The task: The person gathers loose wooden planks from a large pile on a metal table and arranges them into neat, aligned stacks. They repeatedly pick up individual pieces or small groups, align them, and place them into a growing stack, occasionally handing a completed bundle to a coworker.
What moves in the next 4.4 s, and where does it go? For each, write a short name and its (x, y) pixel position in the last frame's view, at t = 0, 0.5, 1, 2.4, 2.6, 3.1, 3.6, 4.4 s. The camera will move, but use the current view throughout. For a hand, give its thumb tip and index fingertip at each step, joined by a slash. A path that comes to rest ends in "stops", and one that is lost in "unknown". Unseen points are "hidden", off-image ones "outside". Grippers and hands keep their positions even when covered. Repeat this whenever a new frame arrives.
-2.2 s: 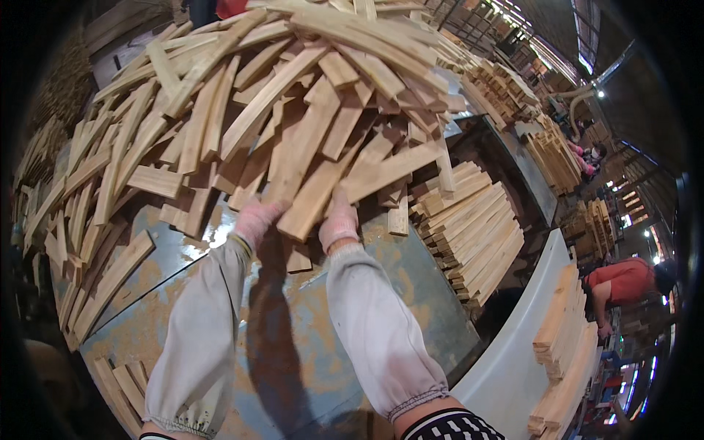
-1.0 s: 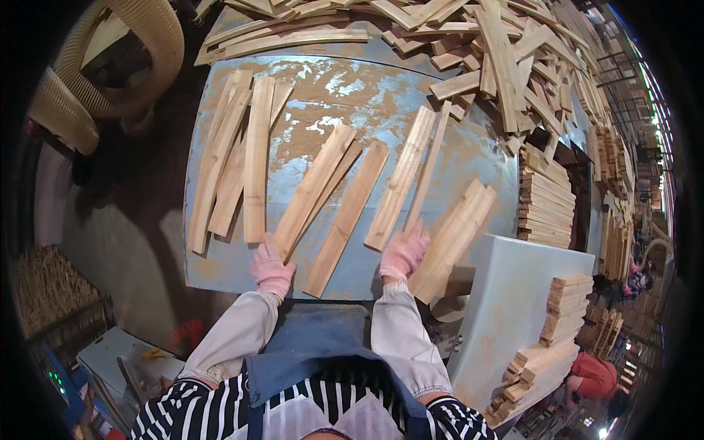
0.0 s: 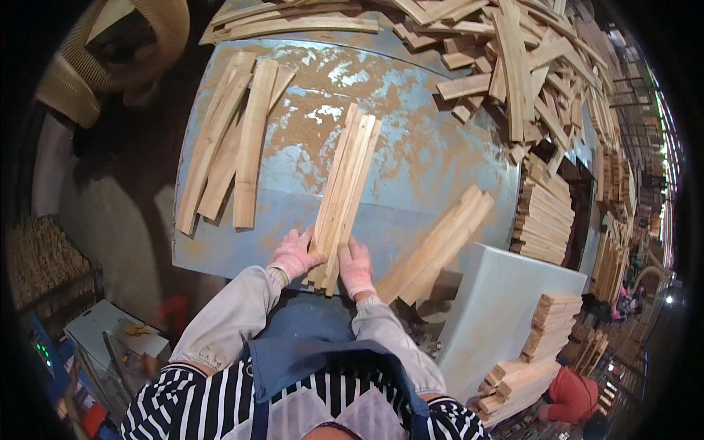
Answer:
light wooden plank: (356, 198) (356, 213) (356, 213) (356, 213) (356, 213) (356, 213) (356, 213) hidden
wide wooden plank with a knot: hidden (524, 64) (481, 77) (262, 174) (225, 177) (114, 258) (132, 205) (266, 145)
long pale wooden plank: hidden hidden (512, 44) (338, 173) (317, 176) (233, 180) (240, 175) (290, 149)
tan wooden plank: hidden hidden (535, 76) (399, 191) (406, 192) (394, 111) (429, 109) hidden
left hand: (324, 259)/(311, 225) (410, 129)/(391, 93) (464, 87)/(455, 95) (279, 240)/(265, 217) (257, 247)/(236, 221) (168, 284)/(145, 275) (206, 259)/(186, 251) (310, 270)/(283, 239)
right hand: (342, 245)/(349, 235) (519, 114)/(533, 123) (512, 86)/(505, 94) (364, 237)/(404, 228) (369, 233)/(403, 231) (368, 126)/(394, 120) (394, 132)/(434, 131) (266, 132)/(285, 110)

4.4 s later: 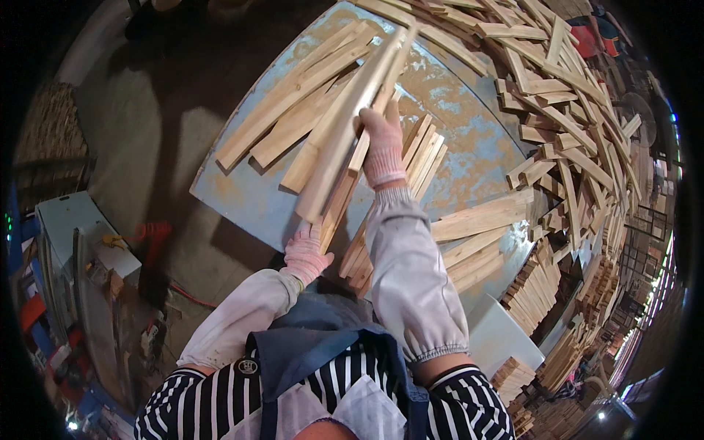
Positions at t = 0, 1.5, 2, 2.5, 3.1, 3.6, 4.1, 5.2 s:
wide wooden plank with a knot: (350, 123) (304, 93) stops
long pale wooden plank: (368, 137) (341, 187) (339, 178) stops
flat pale wooden plank: hidden (450, 210) (445, 213) (414, 227) (416, 229) (421, 217) stops
broad light wooden plank: (481, 216) (454, 249) (449, 247) (449, 247) (449, 247) (449, 247) (459, 239) hidden
slim light wooden plank: hidden (487, 205) (487, 205) (487, 205) (487, 205) (487, 205) (497, 203) (442, 266)
left hand: (327, 256)/(316, 216) (337, 218)/(333, 190) (334, 216)/(333, 191) (338, 221)/(336, 201) (333, 220)/(333, 203) (364, 222)/(370, 188) (454, 225)/(469, 200) (321, 232)/(320, 204)
right hand: (367, 114)/(384, 101) (467, 239)/(461, 244) (402, 249)/(429, 250) (380, 272)/(399, 263) (374, 277)/(395, 271) (406, 315)/(416, 312) (411, 248)/(438, 252) (428, 281)/(430, 277)

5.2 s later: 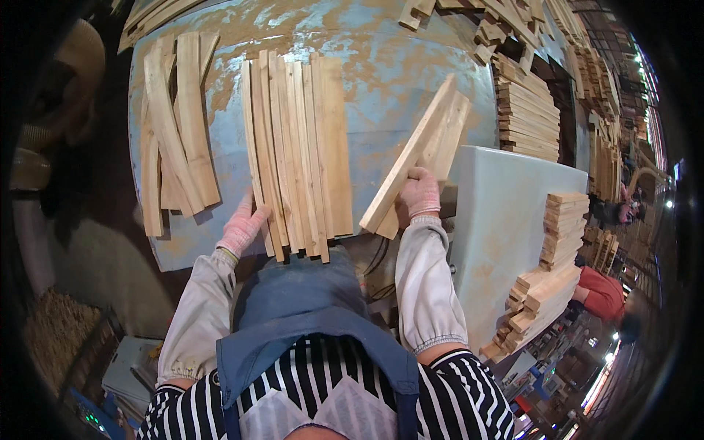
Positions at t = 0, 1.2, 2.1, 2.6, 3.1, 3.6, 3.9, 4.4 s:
pinkish wooden plank: hidden hidden outside (402, 52) (387, 33) (379, 73) (217, 114) (252, 148)
smooth tan wooden plank: hidden hidden outside (437, 67) (440, 50) (440, 82) (423, 88) hidden
left hand: (268, 211)/(254, 189) (332, 172)/(344, 158) outside (376, 86)/(353, 63) (417, 65)/(371, 34) (368, 122)/(345, 85) (222, 188)/(206, 148) (256, 191)/(238, 175)
right hand: (405, 176)/(405, 171) (329, 161)/(330, 163) (411, 4)/(406, 7) (405, 154)/(414, 145) (440, 96)/(447, 97) (429, 90)/(435, 96) (395, 149)/(406, 141) (387, 65)/(432, 66)

